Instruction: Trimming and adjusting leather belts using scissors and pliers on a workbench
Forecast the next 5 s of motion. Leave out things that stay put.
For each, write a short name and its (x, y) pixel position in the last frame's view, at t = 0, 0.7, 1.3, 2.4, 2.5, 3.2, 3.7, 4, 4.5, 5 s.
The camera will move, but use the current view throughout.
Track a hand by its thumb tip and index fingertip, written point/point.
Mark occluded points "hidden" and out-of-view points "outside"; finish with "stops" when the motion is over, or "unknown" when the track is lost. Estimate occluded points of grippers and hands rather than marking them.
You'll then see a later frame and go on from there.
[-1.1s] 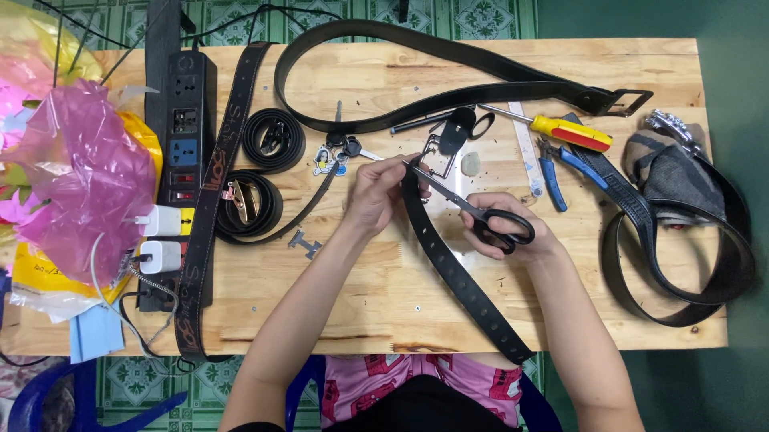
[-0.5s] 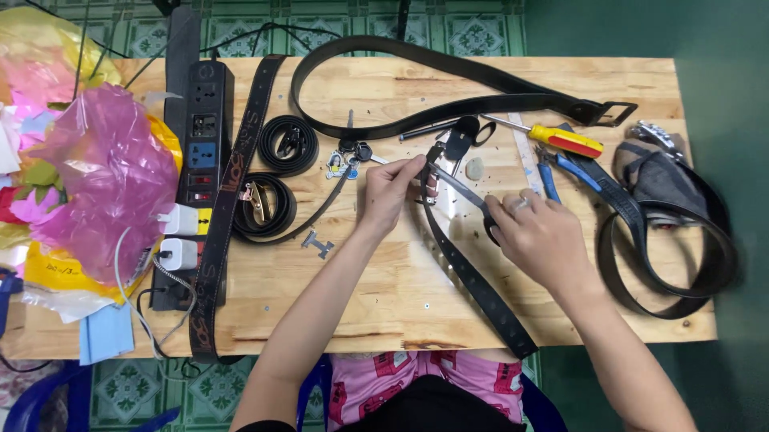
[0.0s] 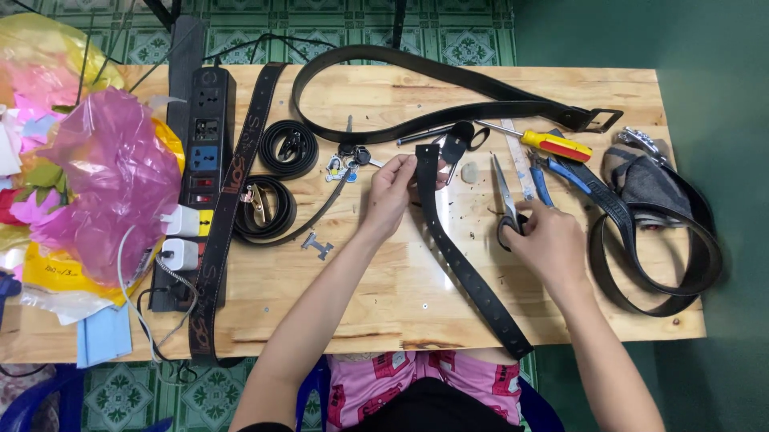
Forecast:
black-handled scissors: (509, 210) (509, 188) stops
black perforated belt strap: (455, 260) (456, 262) (459, 263) (466, 260) (466, 261) (466, 259) (456, 250) (445, 249) (432, 252) (438, 257)
left hand: (418, 155)/(432, 158) (429, 165)/(435, 171) (445, 173)/(450, 179) (448, 173)/(450, 177) (446, 171)/(449, 176) (449, 173)/(452, 177) (392, 149)/(399, 153) (377, 143)/(382, 146) (395, 154)/(395, 151) (415, 162)/(408, 134)
right hand: (506, 233)/(518, 216) (454, 173)/(455, 163) (462, 180)/(457, 184) (459, 178)/(452, 177) (461, 181)/(453, 179) (473, 178)/(464, 178) (602, 137)/(569, 153) (491, 175)/(489, 166) (435, 162)/(435, 158) (453, 173)/(461, 162)

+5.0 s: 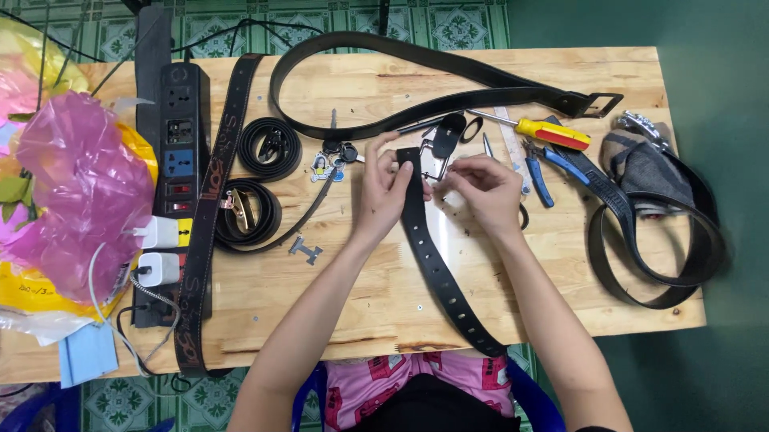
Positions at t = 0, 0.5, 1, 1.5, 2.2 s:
black perforated belt strap: (433, 264) (446, 270) (457, 270) (455, 274) (464, 272)
left hand: (405, 163)/(396, 134) (450, 185)/(452, 175) (445, 183)/(451, 185) (442, 194)/(448, 191) (444, 182)/(447, 169)
right hand: (446, 174)/(454, 162) (447, 182)/(452, 169) (450, 191)/(451, 168) (449, 195)/(449, 171) (473, 170)/(474, 160)

